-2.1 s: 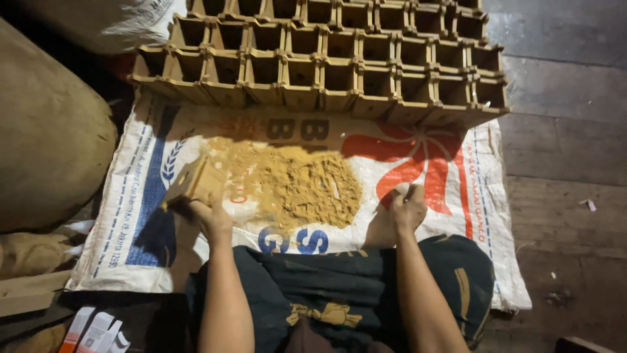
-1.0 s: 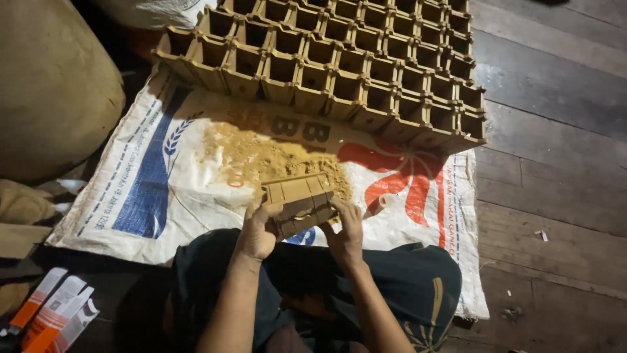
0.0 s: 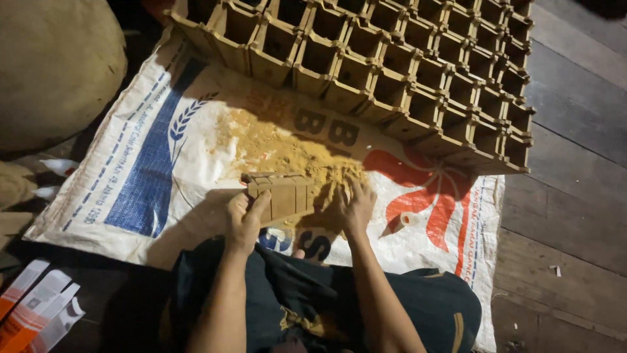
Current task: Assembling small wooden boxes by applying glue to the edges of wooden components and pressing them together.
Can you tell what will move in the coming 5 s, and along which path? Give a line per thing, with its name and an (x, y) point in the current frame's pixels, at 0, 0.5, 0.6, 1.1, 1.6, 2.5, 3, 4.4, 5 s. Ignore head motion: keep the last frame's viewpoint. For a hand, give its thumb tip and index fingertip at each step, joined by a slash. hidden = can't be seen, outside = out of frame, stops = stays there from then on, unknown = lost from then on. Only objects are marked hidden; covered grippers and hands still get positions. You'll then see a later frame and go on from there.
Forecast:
small wooden box: (281, 196) (295, 207) (301, 210) (312, 216) (312, 216) (315, 217) (317, 218) (312, 212) (311, 211)
left hand: (266, 197)/(264, 210) (285, 197)/(286, 206) (288, 201)/(286, 215) (296, 210)/(291, 221) (294, 208)/(291, 219) (301, 210)/(295, 224) (304, 211)/(302, 222) (294, 206)/(296, 212) (300, 205)/(301, 213)
right hand: (339, 188)/(345, 178) (335, 192)/(338, 188) (343, 200)/(347, 196) (339, 214)/(344, 203) (342, 214)/(345, 206) (336, 218)/(347, 205) (339, 215)/(351, 207) (346, 216)/(349, 220) (319, 219)/(323, 207)

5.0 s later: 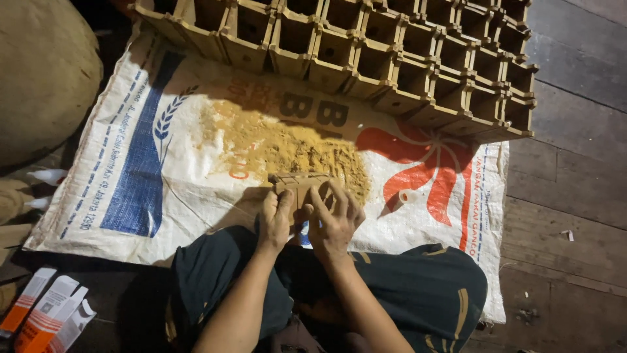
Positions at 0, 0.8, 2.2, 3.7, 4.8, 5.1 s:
left hand: (289, 190)/(293, 198) (283, 187)/(285, 183) (311, 207)/(302, 198) (313, 212)/(316, 184) (309, 213)/(298, 207) (313, 216)/(316, 201)
right hand: (309, 203)/(312, 190) (348, 203)/(343, 195) (334, 198)/(334, 188) (299, 212)/(300, 184) (302, 215)/(304, 184) (300, 219)/(295, 191)

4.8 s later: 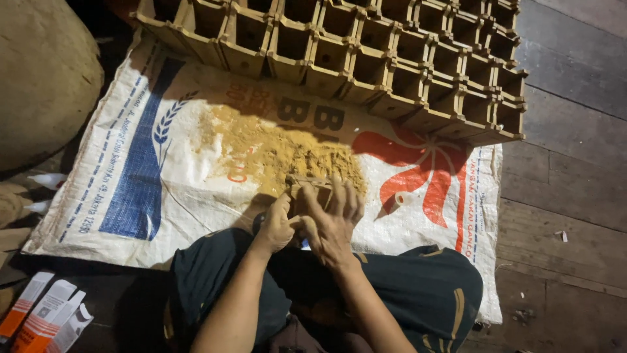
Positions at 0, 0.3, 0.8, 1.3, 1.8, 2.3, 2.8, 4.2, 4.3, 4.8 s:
small wooden box: (310, 196) (310, 198) (320, 204) (319, 204) (309, 197) (304, 194) (311, 200) stops
left hand: (308, 216)/(298, 210) (312, 219)/(315, 204) (310, 219)/(305, 201) (316, 217)/(310, 202) (313, 215)/(305, 203) (300, 223)/(303, 208) (306, 213)/(299, 201) (307, 219)/(301, 210) (315, 220)/(308, 208) (306, 214)/(297, 206)
right hand: (302, 217)/(303, 187) (299, 222)/(295, 193) (365, 198)/(371, 186) (351, 198)/(364, 181) (306, 220)/(307, 198) (295, 219)/(288, 200) (340, 212)/(337, 213) (348, 204)/(355, 194) (349, 207)/(358, 195) (343, 217)/(346, 208)

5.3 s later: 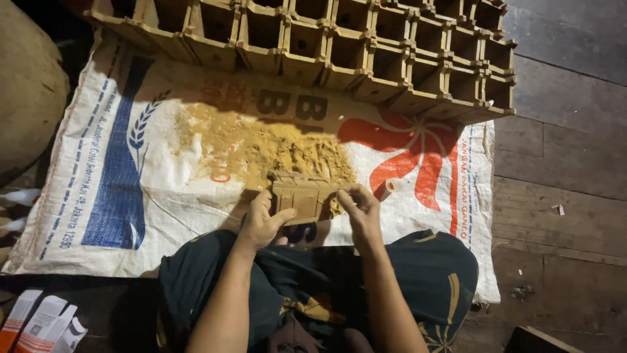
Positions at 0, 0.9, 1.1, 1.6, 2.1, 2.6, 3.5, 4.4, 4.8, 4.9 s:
left hand: (292, 211)/(277, 207) (307, 208)/(294, 203) (310, 208)/(296, 202) (309, 210)/(297, 204) (295, 208)/(288, 201) (305, 205)/(287, 204) (310, 215)/(295, 205) (309, 212)/(301, 201) (293, 201)/(286, 192) (292, 205)/(285, 193)
right hand: (335, 191)/(337, 190) (332, 202)/(346, 181) (332, 198)/(345, 181) (334, 201)/(349, 178) (338, 208)/(344, 208) (316, 201)/(316, 189) (316, 215)/(320, 193) (311, 218)/(312, 191) (390, 201)/(415, 195) (378, 191)/(413, 183)

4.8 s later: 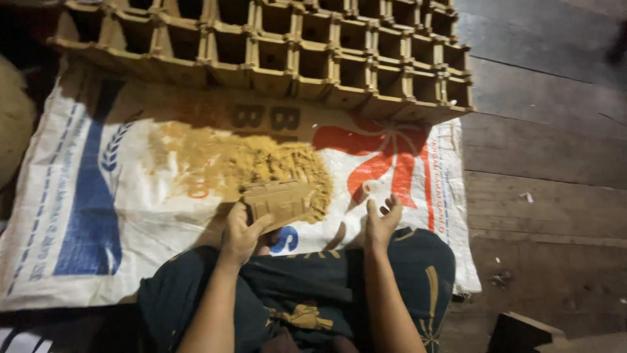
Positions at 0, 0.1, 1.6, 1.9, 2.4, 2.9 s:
small white glue bottle: (363, 192) (373, 190) (305, 235) (302, 234) stops
left hand: (271, 208)/(263, 199) (270, 211)/(262, 200) (283, 213)/(276, 214) (298, 222)/(278, 213) (292, 223)/(277, 211) (288, 224)/(272, 211)
right hand: (367, 200)/(391, 192) (356, 192)/(389, 182) (301, 234)/(308, 231) (298, 234)/(305, 225) stops

